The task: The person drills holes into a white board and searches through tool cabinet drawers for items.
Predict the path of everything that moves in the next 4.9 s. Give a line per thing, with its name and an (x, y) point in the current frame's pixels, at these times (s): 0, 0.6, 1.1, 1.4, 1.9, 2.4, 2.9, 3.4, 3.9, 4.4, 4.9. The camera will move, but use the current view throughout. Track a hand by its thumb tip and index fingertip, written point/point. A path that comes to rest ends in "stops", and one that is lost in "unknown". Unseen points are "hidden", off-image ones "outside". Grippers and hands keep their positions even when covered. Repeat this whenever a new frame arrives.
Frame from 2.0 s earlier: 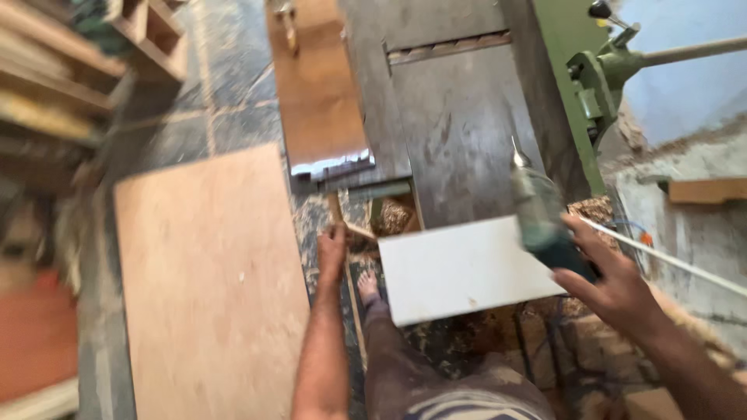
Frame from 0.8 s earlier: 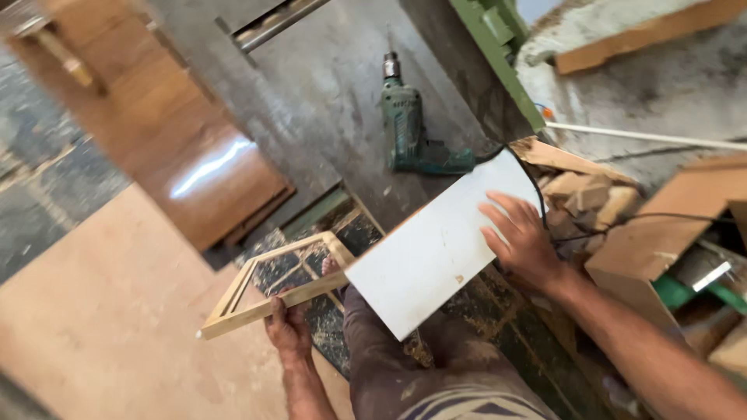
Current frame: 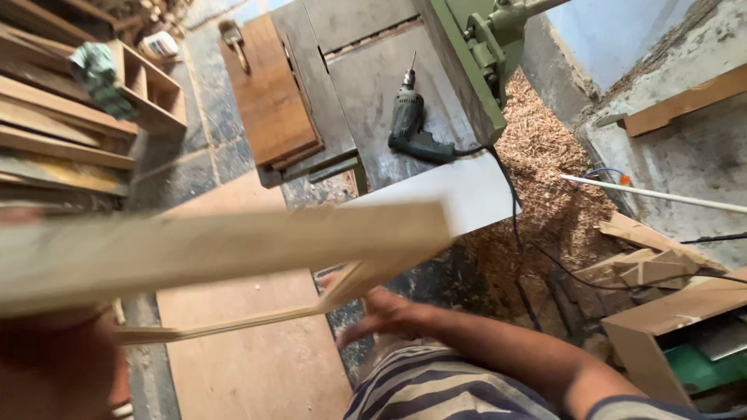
rectangular wooden frame: (233, 262) (364, 217) (417, 213) (403, 177) (429, 194) (430, 194) (440, 192) (423, 195) (419, 195) (419, 197) (413, 191)
left hand: (90, 271)/(91, 269) (363, 159)/(381, 171) (341, 222)/(366, 202) (280, 345)/(296, 346) (368, 280)/(362, 266) (366, 281)/(359, 267) (370, 287)/(358, 272) (367, 288)/(358, 279) (366, 289)/(359, 279) (367, 289)/(362, 280) (397, 297)/(387, 295)
right hand: (345, 344)/(327, 290) (505, 223)/(508, 197) (505, 223)/(503, 208) (500, 231)/(499, 212) (495, 231)/(491, 221) (499, 232)/(499, 220) (502, 236)/(501, 229) (495, 242)/(496, 238) (495, 242)/(493, 237) stops

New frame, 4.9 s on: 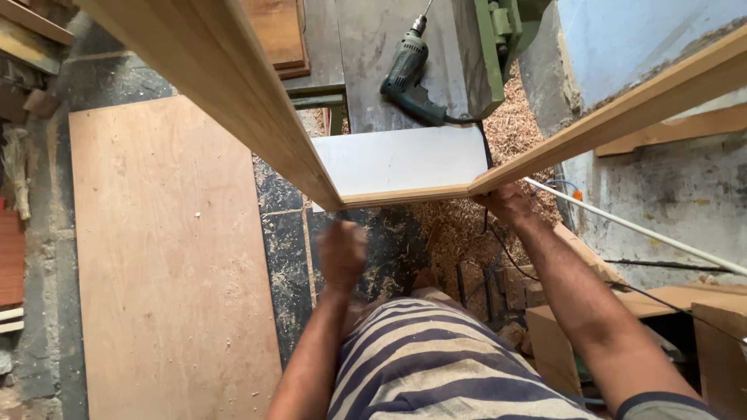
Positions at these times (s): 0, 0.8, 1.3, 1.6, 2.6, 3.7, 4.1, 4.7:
rectangular wooden frame: (409, 123) (442, 141) (438, 121) (401, 126) (353, 132) (338, 129) (325, 131) (365, 104)
blue and white pen: hidden hidden hidden hidden hidden (489, 403) (489, 379) (438, 205)
left hand: (365, 225)/(355, 222) (390, 213)/(401, 189) (386, 210)/(401, 192) (389, 212)/(396, 195) (391, 201)/(386, 189) (385, 199)/(380, 190) (382, 197)/(376, 190) (369, 176)/(379, 166)
right hand: (469, 193)/(470, 186) (478, 200)/(482, 188) (463, 318)/(456, 333) (478, 363)/(473, 363) (466, 398)/(465, 407) outside (508, 397)/(513, 404) (426, 204)/(418, 187)

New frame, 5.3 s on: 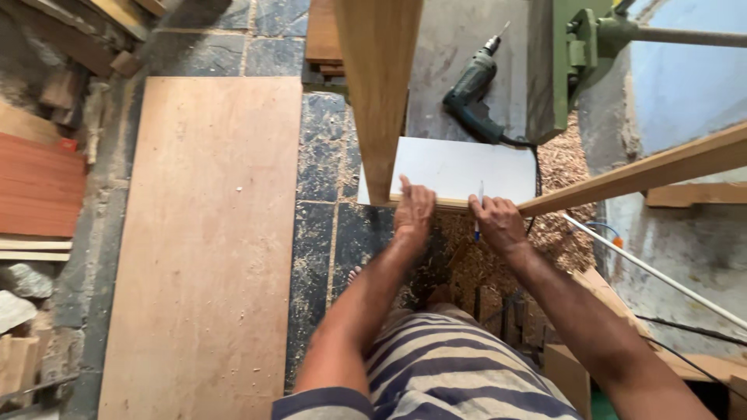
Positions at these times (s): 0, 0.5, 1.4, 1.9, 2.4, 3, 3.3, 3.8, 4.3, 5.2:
rectangular wooden frame: (484, 146) (484, 147) (493, 145) (509, 141) (512, 147) (512, 147) (527, 150) (538, 147) (517, 163) (532, 133)
blue and white pen: (479, 211) (479, 211) (479, 204) (486, 165) (447, 166) (402, 168) (402, 168) (403, 169) (404, 170) hidden
left hand: (404, 218)/(420, 194) (408, 202)/(407, 193) (443, 208)/(443, 198) (446, 213)/(447, 195) (451, 205)/(451, 198) (454, 210)/(453, 202) (455, 201)/(456, 198) (455, 206)/(456, 196) (456, 219)/(457, 207) (450, 212)/(451, 201)
right hand: (479, 210)/(473, 196) (478, 208)/(472, 196) (481, 201)/(474, 190) (473, 171)/(473, 177) (420, 175)/(429, 175) (390, 180)/(390, 183) (438, 182)/(439, 180) (476, 183)/(481, 181) (401, 167)/(390, 172) (595, 267)/(600, 277)

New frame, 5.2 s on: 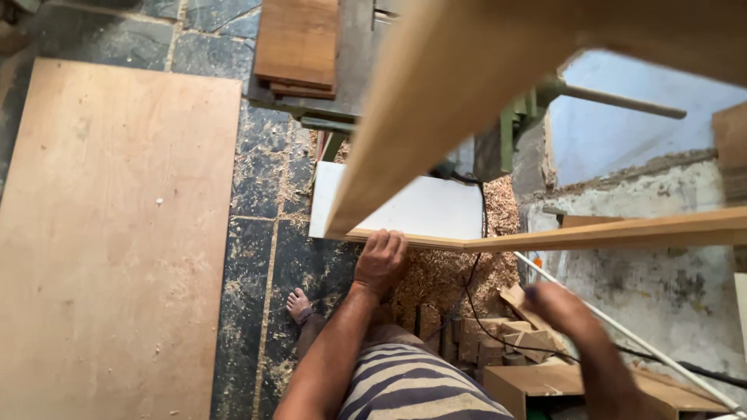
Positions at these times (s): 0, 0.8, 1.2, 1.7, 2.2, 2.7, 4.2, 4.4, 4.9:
rectangular wooden frame: (473, 175) (432, 168) (439, 172) (432, 169) (428, 150) (426, 135) outside (108, 232) (258, 179)
blue and white pen: hidden (448, 216) (500, 213) (492, 293) (484, 367) hidden hidden hidden hidden
left hand: (397, 246)/(397, 235) (391, 245)/(397, 233) (389, 251)/(398, 237) (382, 250)/(394, 237) (382, 240)/(397, 229) (382, 241)/(384, 223) outside (4, 225)/(62, 241) (248, 199)/(256, 214)
right hand: (524, 300)/(527, 308) (441, 225)/(436, 224) (490, 222)/(487, 225) (500, 230)/(499, 230) (476, 375)/(473, 385) outside (460, 382)/(450, 378) (470, 352)/(461, 342) (453, 341)/(447, 339)

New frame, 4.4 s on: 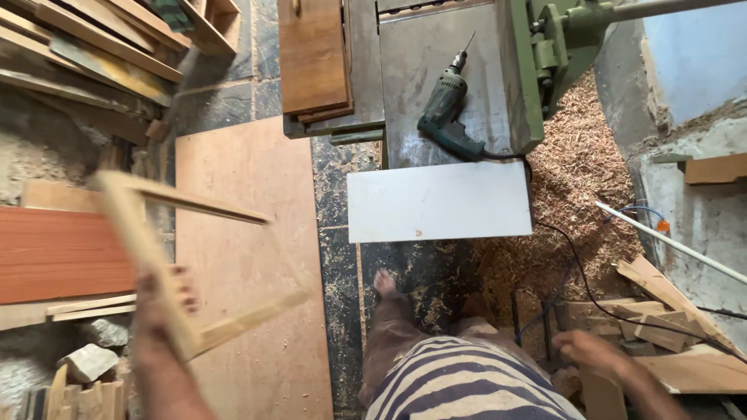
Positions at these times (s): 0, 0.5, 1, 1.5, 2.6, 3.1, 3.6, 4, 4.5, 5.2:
green electric drill: (442, 111) (442, 111) (442, 111) (442, 111) (442, 111) (442, 111) (442, 111) (442, 111) (442, 111) (448, 94)
rectangular wooden frame: (193, 262) (321, 214) (353, 190) (360, 174) (342, 140) stops
white board with glossy brown back: (439, 202) (439, 202) (439, 202) (439, 202) (426, 201) (444, 186) (440, 189) (424, 193) (426, 185) (400, 165)
left hand: (143, 265)/(181, 269) (312, 215)/(323, 226) (354, 176)/(361, 184) (367, 151)/(371, 154) (333, 174)/(360, 185) (338, 162)/(355, 142) (339, 171)/(353, 149) (340, 180)/(354, 190) (364, 184)/(367, 188) (328, 236)/(338, 239)
right hand: (552, 346)/(543, 335) (527, 334)/(524, 331) (457, 307)/(459, 310) (456, 340)/(457, 346) (539, 223)/(533, 233) (589, 203)/(591, 182) (583, 203)/(581, 184) (549, 216)/(515, 229) (525, 223)/(533, 218) (435, 140)/(455, 86)

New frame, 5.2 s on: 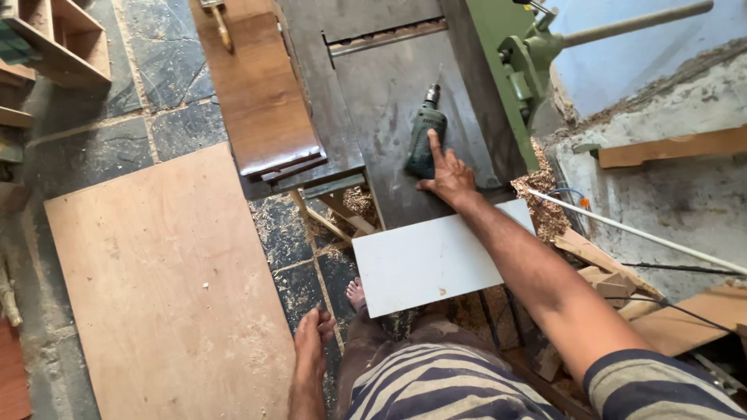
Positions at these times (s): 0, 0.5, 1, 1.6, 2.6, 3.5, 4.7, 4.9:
green electric drill: (427, 140) (457, 179) (618, 332) (599, 325) (586, 324) stops
white board with glossy brown back: (441, 258) (441, 258) (442, 251) (442, 249) (447, 234) (438, 223) stops
left hand: (313, 312)/(322, 309) (342, 276)/(329, 269) (451, 309)/(452, 246) (456, 296)/(449, 243) (437, 212)/(418, 210) (423, 208)/(412, 222) stops
right hand: (419, 189)/(432, 130) (474, 227)/(471, 171) (622, 390)/(627, 335) (605, 375)/(605, 327) (598, 386)/(600, 320) (626, 388)/(604, 324) (633, 377)/(611, 319) (633, 378)/(610, 317)

